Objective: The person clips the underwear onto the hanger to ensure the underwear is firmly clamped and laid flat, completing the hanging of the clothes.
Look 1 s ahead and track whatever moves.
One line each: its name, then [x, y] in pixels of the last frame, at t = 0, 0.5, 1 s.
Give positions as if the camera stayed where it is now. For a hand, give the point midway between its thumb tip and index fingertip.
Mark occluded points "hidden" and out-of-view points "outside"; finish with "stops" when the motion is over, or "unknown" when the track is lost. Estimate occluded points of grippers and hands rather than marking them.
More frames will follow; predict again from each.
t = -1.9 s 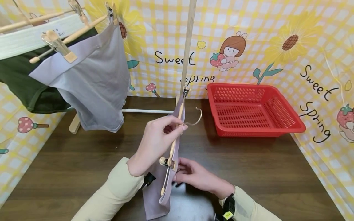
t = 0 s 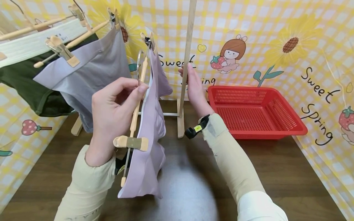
wooden clip hanger with lilac underwear: [146, 120] [148, 102] hidden
left hand: [139, 87] [144, 63] unknown

